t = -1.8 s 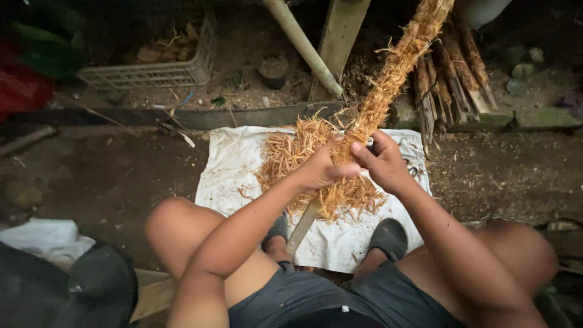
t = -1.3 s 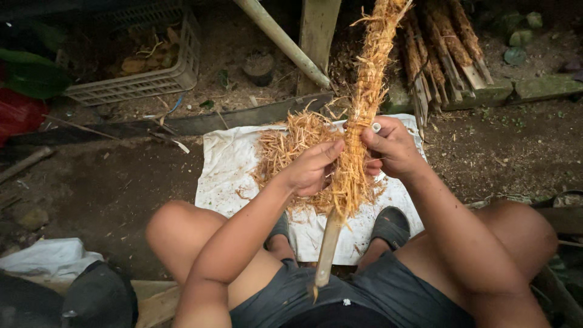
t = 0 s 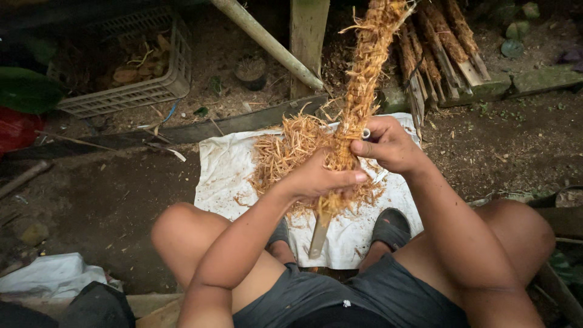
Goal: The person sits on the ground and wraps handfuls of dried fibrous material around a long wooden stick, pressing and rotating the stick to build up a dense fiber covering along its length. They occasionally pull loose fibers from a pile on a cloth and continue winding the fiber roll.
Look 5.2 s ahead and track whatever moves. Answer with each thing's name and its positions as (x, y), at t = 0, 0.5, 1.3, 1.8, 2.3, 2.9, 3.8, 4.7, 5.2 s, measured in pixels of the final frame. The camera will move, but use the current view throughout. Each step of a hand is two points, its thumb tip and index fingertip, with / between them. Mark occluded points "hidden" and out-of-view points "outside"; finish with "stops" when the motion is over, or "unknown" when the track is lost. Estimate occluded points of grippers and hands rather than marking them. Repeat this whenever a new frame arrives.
fiber-wrapped wooden stick: (357, 105) (353, 106) (360, 97) (352, 96) (339, 89) (349, 182) (341, 105) (358, 130) (386, 208)
thread spool with white core: (365, 134) (362, 136) (373, 119) (370, 114) (385, 150) (361, 196) (365, 160) (356, 165) (350, 169)
left hand: (363, 177)/(360, 173) (348, 161)/(354, 182) (365, 160)/(357, 151) (361, 163)/(354, 166) (334, 154)/(327, 154) (327, 199)/(326, 188) (327, 167)/(324, 161) (317, 166)/(313, 150) (331, 197)/(331, 194)
right hand: (356, 145)/(345, 139) (353, 148)/(341, 141) (354, 127)/(348, 123) (379, 106)/(376, 128) (360, 148)/(367, 162) (360, 203)/(354, 192) (352, 157)/(357, 174) (323, 221)/(332, 218) (340, 184)/(350, 180)

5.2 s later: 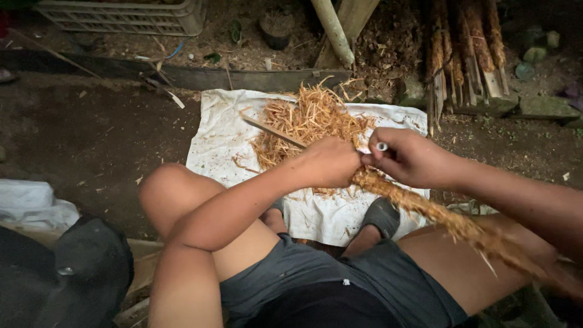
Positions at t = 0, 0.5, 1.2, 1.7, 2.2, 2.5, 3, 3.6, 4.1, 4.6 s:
fiber-wrapped wooden stick: (396, 194) (383, 103) (376, 88) (375, 80) (394, 95) (383, 145) (394, 210) (390, 83) (376, 88) (328, 70)
thread spool with white core: (382, 148) (380, 139) (378, 130) (388, 146) (386, 149) (384, 150) (382, 154) (381, 124) (373, 135) (347, 146)
left hand: (343, 174)/(343, 171) (368, 154)/(363, 143) (358, 144)/(357, 142) (361, 129)/(355, 124) (342, 137)/(338, 125) (347, 166)/(342, 154) (333, 192)/(340, 181) (365, 141)/(366, 127) (361, 121)/(362, 108) (335, 64)/(343, 92)
right hand: (367, 161)/(378, 158) (373, 134)/(370, 123) (365, 125)/(361, 123) (375, 140)/(376, 152) (340, 179)/(351, 178) (358, 178)/(354, 170) (358, 171)/(385, 168) (377, 123)/(372, 115) (359, 135)/(351, 133) (331, 157)/(339, 154)

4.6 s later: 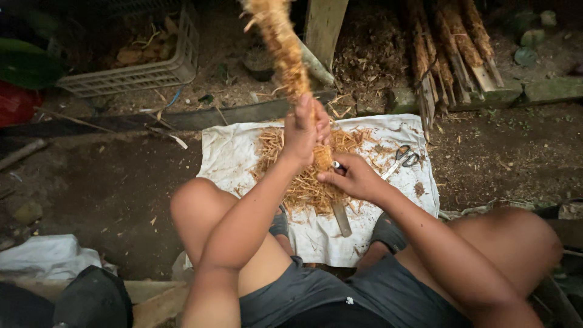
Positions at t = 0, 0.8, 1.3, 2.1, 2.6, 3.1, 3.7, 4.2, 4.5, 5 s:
fiber-wrapped wooden stick: (302, 98) (454, 102) (457, 81) (405, 72) (395, 76) (392, 76) (399, 82) (417, 96) (429, 92) (441, 93)
thread spool with white core: (337, 166) (455, 128) (458, 108) (405, 111) (392, 114) (388, 118) (385, 124) hidden hidden hidden
handful of dried fibers: hidden (304, 156) (312, 145) (334, 103) (349, 116) (356, 124) (352, 120) (356, 131) (356, 140) (337, 140)
left hand: (304, 93)/(319, 116) (327, 164)/(317, 140) (319, 141)/(317, 136) (332, 103)/(326, 106) (347, 127)/(350, 121) (361, 136)/(360, 132) (365, 149)/(348, 98) (345, 118)/(362, 107) (352, 130)/(352, 141) (337, 148)/(334, 152)
right hand: (322, 179)/(331, 175) (431, 127)/(433, 125) (437, 104)/(433, 108) (385, 113)/(381, 112) (376, 117)/(373, 120) (374, 122)/(366, 121) (359, 135)/(370, 104) (372, 136)/(369, 123) (387, 130)/(388, 116) (410, 120)/(413, 102)

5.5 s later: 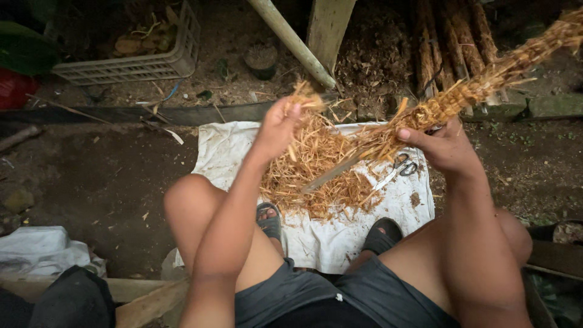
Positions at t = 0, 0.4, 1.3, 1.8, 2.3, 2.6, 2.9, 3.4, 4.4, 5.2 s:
fiber-wrapped wooden stick: (442, 106) (424, 100) (387, 96) (364, 96) (369, 103) (368, 100) (353, 103) (377, 101) (358, 110) (353, 109)
thread spool with white core: hidden hidden (391, 124) (387, 123) (383, 133) (377, 134) (369, 137) (363, 143) (365, 145) (384, 142)
handful of dried fibers: (305, 100) (359, 133) (350, 133) (340, 132) hidden hidden hidden hidden hidden hidden
left hand: (300, 102)/(310, 100) (354, 144)/(364, 115) (354, 144)/(361, 136) (346, 139)/(361, 141) (341, 144)/(357, 139) (339, 146)/(361, 145) (362, 156)/(359, 150) (352, 157)/(338, 134) (365, 171)/(360, 136) (359, 157)/(355, 146)
right hand: (403, 133)/(408, 116) (382, 134)/(389, 109) (378, 128)/(370, 117) (367, 138)/(361, 111) (360, 152)/(360, 134) (352, 155)/(354, 143) (357, 153)/(349, 126) (331, 157)/(345, 132) (350, 148)/(352, 145) (388, 129)/(389, 151)

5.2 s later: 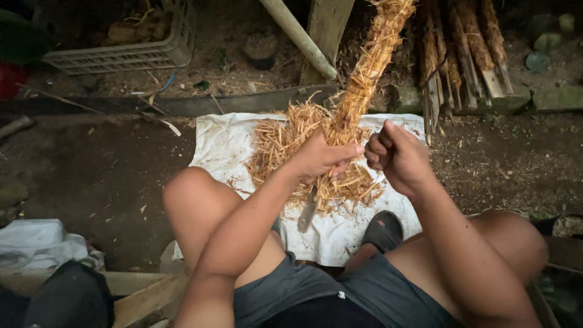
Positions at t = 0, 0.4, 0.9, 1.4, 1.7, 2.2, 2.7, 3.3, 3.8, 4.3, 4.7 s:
fiber-wrapped wooden stick: (355, 100) (370, 89) (373, 140) (410, 233) (367, 242) (392, 140) (393, 128) (415, 177) (353, 188) (375, 230) (394, 184)
thread spool with white core: (386, 135) (358, 188) (356, 196) (355, 205) (366, 175) (358, 189) (350, 200) (357, 199) (363, 199) (377, 169) (368, 188)
left hand: (360, 150)/(357, 138) (347, 140)/(333, 134) (326, 164)/(317, 150) (342, 201)/(338, 199) (321, 213)/(322, 202) (339, 183)/(344, 171) (344, 179)/(348, 168) (351, 188)/(347, 179) (344, 196)/(351, 184) (331, 204)/(352, 192) (339, 199)/(344, 186)
right hand: (391, 122)/(391, 144) (344, 181)/(360, 180) (335, 213)/(338, 204) (345, 217)/(352, 208) (353, 184)/(358, 195) (370, 167)/(374, 182) (342, 195)/(350, 195) (366, 199)/(362, 190) (367, 205)/(362, 195) (355, 183)/(376, 179) (362, 178)/(363, 179)

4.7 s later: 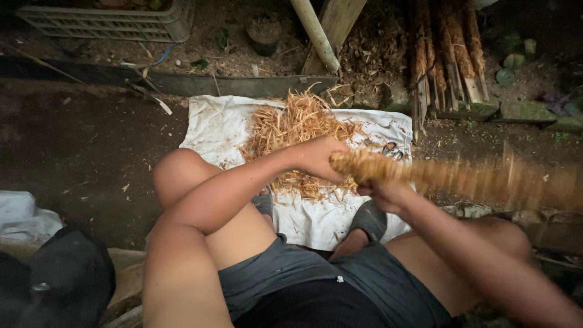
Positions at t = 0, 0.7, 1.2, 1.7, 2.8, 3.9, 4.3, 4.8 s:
fiber-wrapped wooden stick: (392, 169) (373, 98) (351, 172) (389, 203) (374, 99) (347, 180) (374, 215) (378, 216)
thread spool with white core: (368, 171) (351, 200) (359, 172) (382, 151) (384, 142) (367, 179) (366, 161) (371, 162)
left hand: (340, 181)/(344, 170) (334, 150)/(331, 142) (335, 178)/(340, 174) (344, 181)/(342, 166) (354, 157)/(350, 148) (332, 192)/(338, 179) (317, 200)/(323, 189) (310, 195)/(315, 186)
right hand: (360, 165)/(361, 165) (337, 193)/(347, 194) (362, 173)/(357, 168) (360, 161)/(383, 166) (375, 138)/(372, 144) (362, 188)/(361, 176) (344, 177)/(370, 174) (353, 175)/(368, 181)

